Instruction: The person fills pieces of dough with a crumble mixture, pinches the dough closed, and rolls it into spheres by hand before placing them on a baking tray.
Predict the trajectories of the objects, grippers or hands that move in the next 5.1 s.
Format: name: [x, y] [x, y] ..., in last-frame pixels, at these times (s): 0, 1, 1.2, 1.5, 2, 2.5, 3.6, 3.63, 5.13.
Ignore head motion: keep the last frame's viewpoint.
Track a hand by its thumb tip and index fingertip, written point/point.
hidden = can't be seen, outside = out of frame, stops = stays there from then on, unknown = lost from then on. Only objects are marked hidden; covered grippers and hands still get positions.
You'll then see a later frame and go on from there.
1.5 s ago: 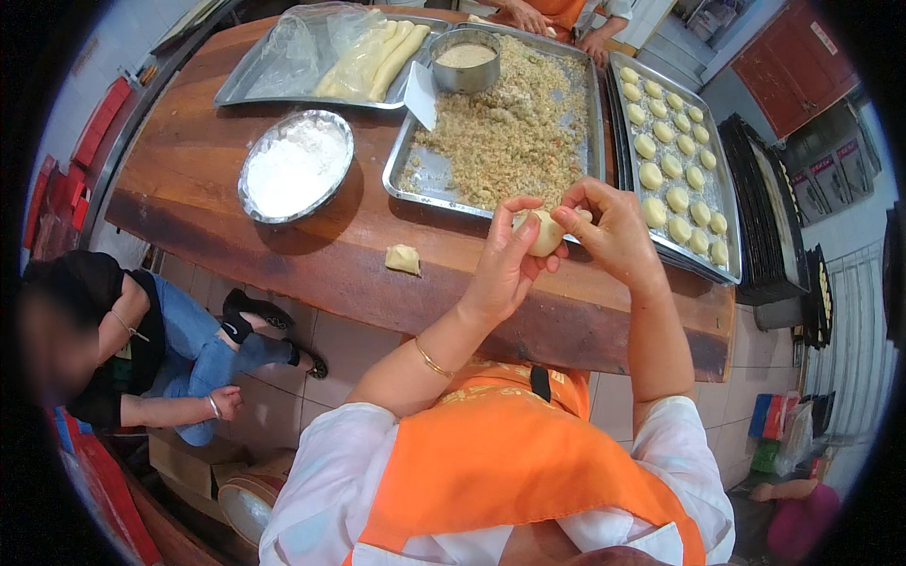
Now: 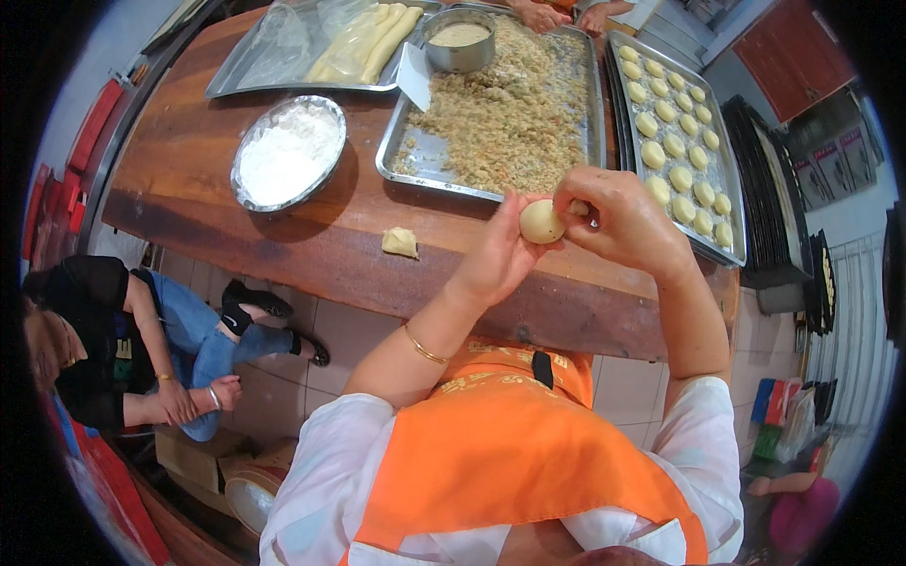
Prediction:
filled dough ball: [539, 222] [497, 278] [495, 277] [490, 280] [482, 284] [487, 273] [715, 180] [722, 182] [717, 169]
small dough scrap: [579, 208] [551, 254] [547, 260] [541, 269] [541, 269] [541, 269] [541, 269] [541, 269] hidden
left hand: [518, 190]/[552, 184] [500, 294]/[500, 261] [497, 290]/[498, 255] [535, 243]/[528, 213] [512, 253]/[514, 216] [504, 262]/[501, 225] [524, 214]/[536, 208] [518, 215]/[529, 208] [404, 250]/[411, 234]
right hand: [573, 219]/[576, 206] [526, 279]/[518, 265] [557, 284]/[545, 259] [584, 281]/[583, 256] [592, 288]/[591, 269] [594, 296]/[592, 279] [694, 186]/[709, 172] [707, 184]/[722, 172] [522, 278]/[517, 255]

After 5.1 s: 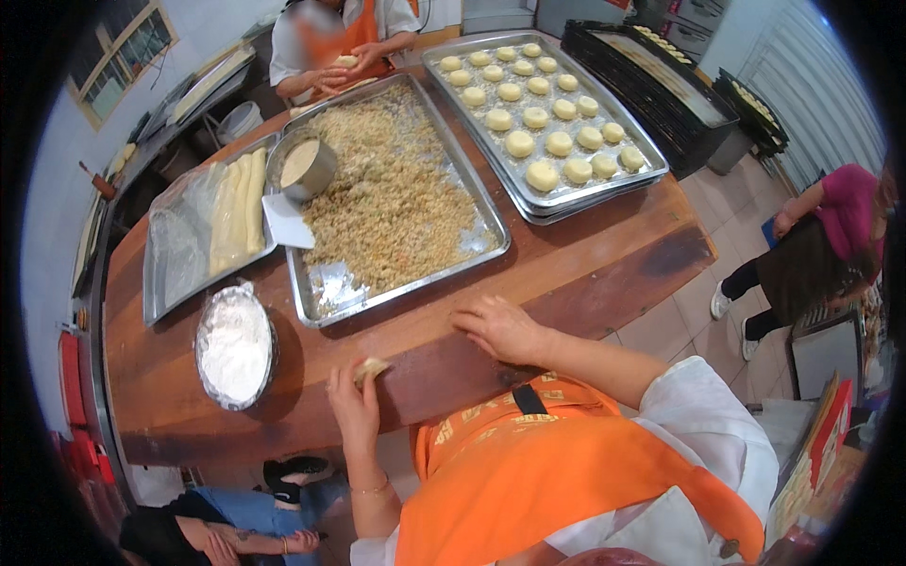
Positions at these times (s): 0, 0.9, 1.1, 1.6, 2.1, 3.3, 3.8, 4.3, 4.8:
flat dough piece: [371, 369] [410, 361] [414, 376] stops
long dough log: [250, 211] [250, 211] [250, 211] [250, 211] [250, 195] [226, 165] [195, 158] [249, 455] [323, 380]
left hand: [366, 377]/[363, 360] [408, 366]/[399, 354] [399, 371]/[397, 357] [358, 300]/[351, 294] [257, 249]/[254, 248] [194, 142]/[204, 145] [99, 108]/[120, 89] [171, 464]/[168, 434] [274, 440]/[242, 422]
right hand: [473, 336]/[455, 321] [421, 357]/[413, 345] [430, 367]/[421, 354] [493, 312]/[482, 303] [514, 288]/[505, 285] [501, 280]/[496, 282] [341, 260]/[321, 232] [311, 419]/[287, 395] [439, 324]/[426, 308]

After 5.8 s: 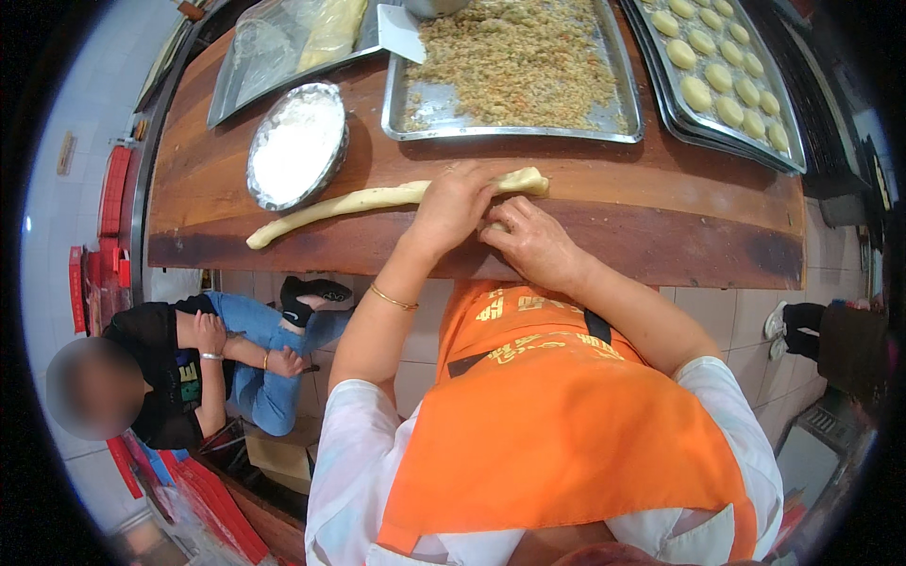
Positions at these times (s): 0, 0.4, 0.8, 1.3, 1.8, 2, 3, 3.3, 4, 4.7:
flat dough piece: [497, 226] [501, 234] [659, 189] stops
long dough log: [396, 195] [402, 190] [405, 192] [407, 194] [415, 217] [407, 213] [409, 227] [427, 227] [425, 230] [427, 235]
left hand: [489, 188]/[496, 170] [509, 189]/[516, 163] [513, 178]/[515, 164] [526, 203]/[528, 177] [540, 231]/[544, 217] [483, 190]/[483, 179] [488, 231]/[490, 186] [529, 274]/[531, 219] [401, 232]/[407, 195] [532, 260]/[539, 210]
right hand: [500, 249]/[486, 231] [512, 242]/[506, 213] [670, 189]/[671, 168] [546, 197]/[540, 172] [563, 224]/[563, 212] [558, 203]/[557, 182] [569, 254]/[555, 218] [578, 249]/[572, 218] [458, 263]/[433, 213] [590, 244]/[580, 215]

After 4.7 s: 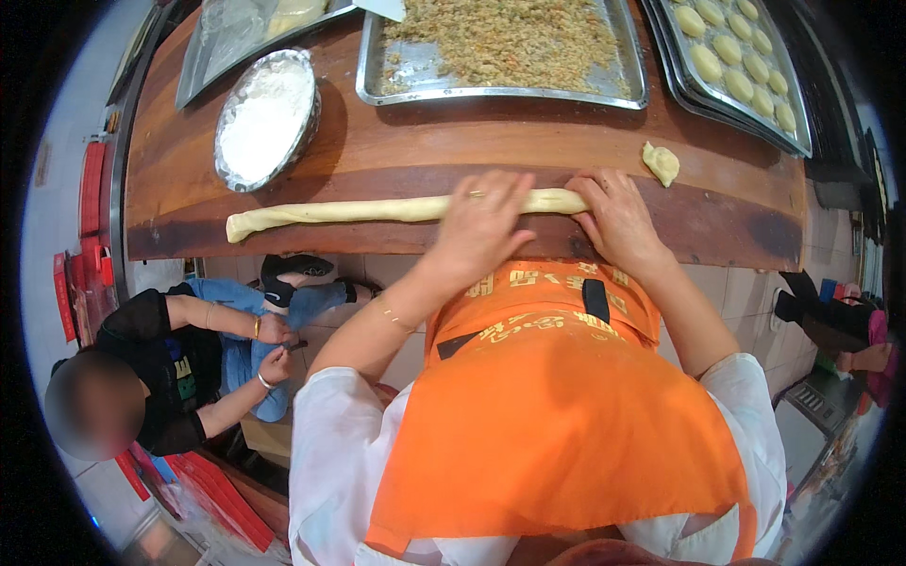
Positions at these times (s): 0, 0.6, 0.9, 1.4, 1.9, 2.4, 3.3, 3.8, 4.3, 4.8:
flat dough piece: [661, 163] [661, 163] [661, 163] [661, 163] [649, 159] [612, 190] [617, 202] [615, 198] [622, 200] [506, 154]
long dough log: [408, 209] [428, 205] [431, 205] [426, 204] [424, 207] [393, 212] stops
left hand: [524, 232]/[530, 179] [579, 211]/[584, 191] [583, 209]/[589, 194] [578, 207]/[576, 199] [609, 182]/[610, 164] [614, 148]/[620, 134] [665, 175]/[680, 133] [671, 166]/[681, 125] [620, 191]/[630, 169] [490, 137]/[514, 112]
right hand: [586, 214]/[575, 183] [598, 214]/[605, 190] [607, 215]/[612, 193] [613, 215]/[608, 202] [656, 161]/[661, 151] [613, 187]/[626, 178] [733, 190]/[740, 165] [738, 225]/[744, 203] [688, 187]/[687, 169] [601, 46]/[602, 25]

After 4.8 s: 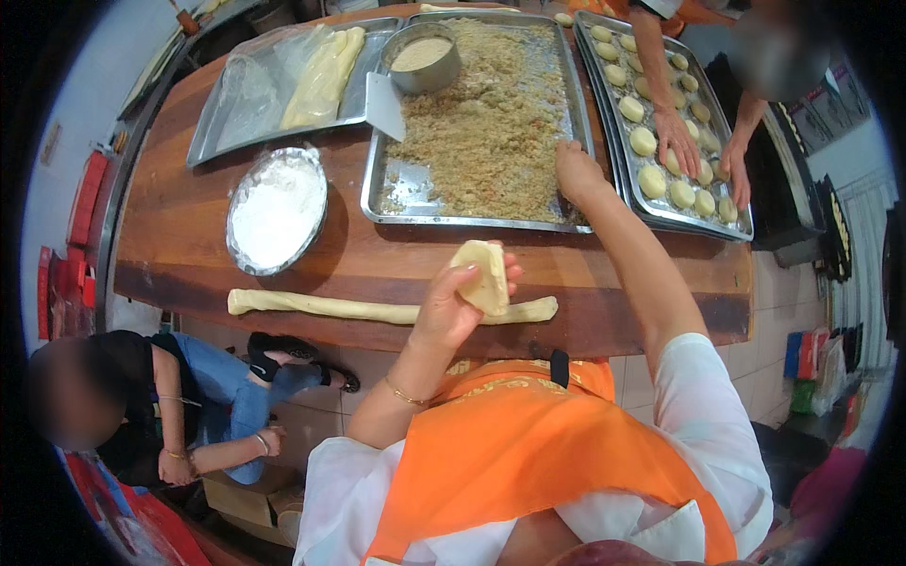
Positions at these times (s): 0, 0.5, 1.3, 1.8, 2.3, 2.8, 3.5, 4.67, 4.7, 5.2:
flat dough piece: [481, 277] [438, 291] [446, 296] [449, 301] [449, 295] [453, 280] [467, 243] [487, 175] [485, 174] [472, 176]
left hand: [470, 265]/[489, 242] [421, 278]/[440, 263] [434, 284]/[450, 269] [435, 287]/[449, 272] [431, 277]/[451, 265] [431, 261]/[453, 248] [445, 219]/[466, 207] [465, 152]/[484, 150] [463, 152]/[483, 151] [463, 161]/[474, 155]
right hand: [565, 168]/[568, 147] [582, 215]/[578, 210] [586, 190]/[570, 180] [540, 219]/[546, 214] [491, 197]/[485, 159] [513, 122]/[504, 136] [521, 113]/[503, 130] [518, 146]/[514, 125] [520, 144]/[519, 122] [481, 191]/[473, 164]

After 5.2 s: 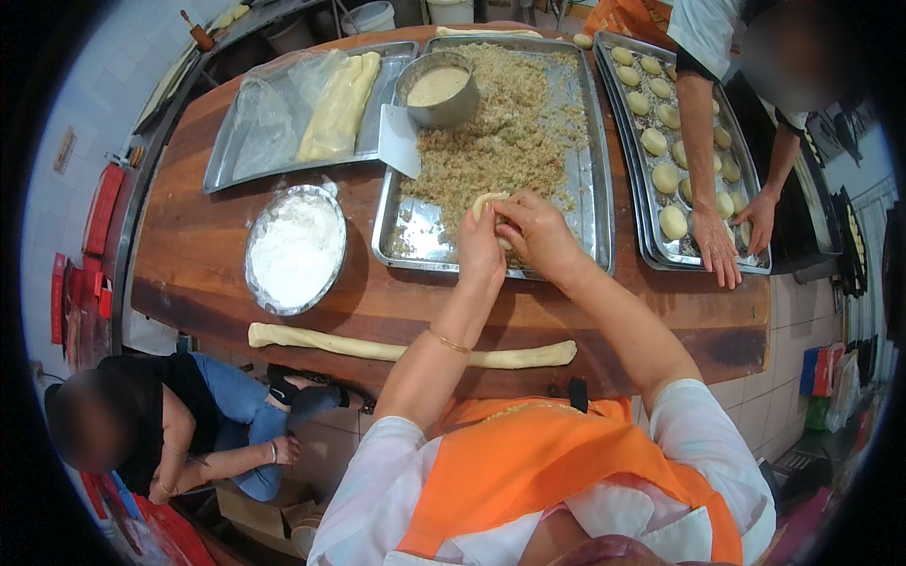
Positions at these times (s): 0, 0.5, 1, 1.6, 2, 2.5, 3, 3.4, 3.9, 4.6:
flat dough piece: [493, 215] [492, 212] [495, 230] [486, 206] [472, 194] [504, 215] [502, 234] [504, 238] [520, 246] [528, 268]
left hand: [483, 200]/[495, 192] [470, 185]/[503, 178] [466, 197]/[488, 199] [465, 199]/[482, 186] [451, 180]/[467, 169] [478, 183]/[495, 186] [482, 205]/[497, 211] [474, 208]/[502, 210] [486, 224]/[521, 204] [490, 248]/[522, 238]
right hand: [501, 233]/[494, 206] [497, 224]/[491, 206] [488, 232]/[488, 180] [510, 192]/[501, 152] [512, 177]/[515, 149] [500, 223]/[493, 178] [501, 245]/[482, 191] [508, 244]/[480, 193] [493, 278]/[490, 215] [501, 310]/[483, 248]

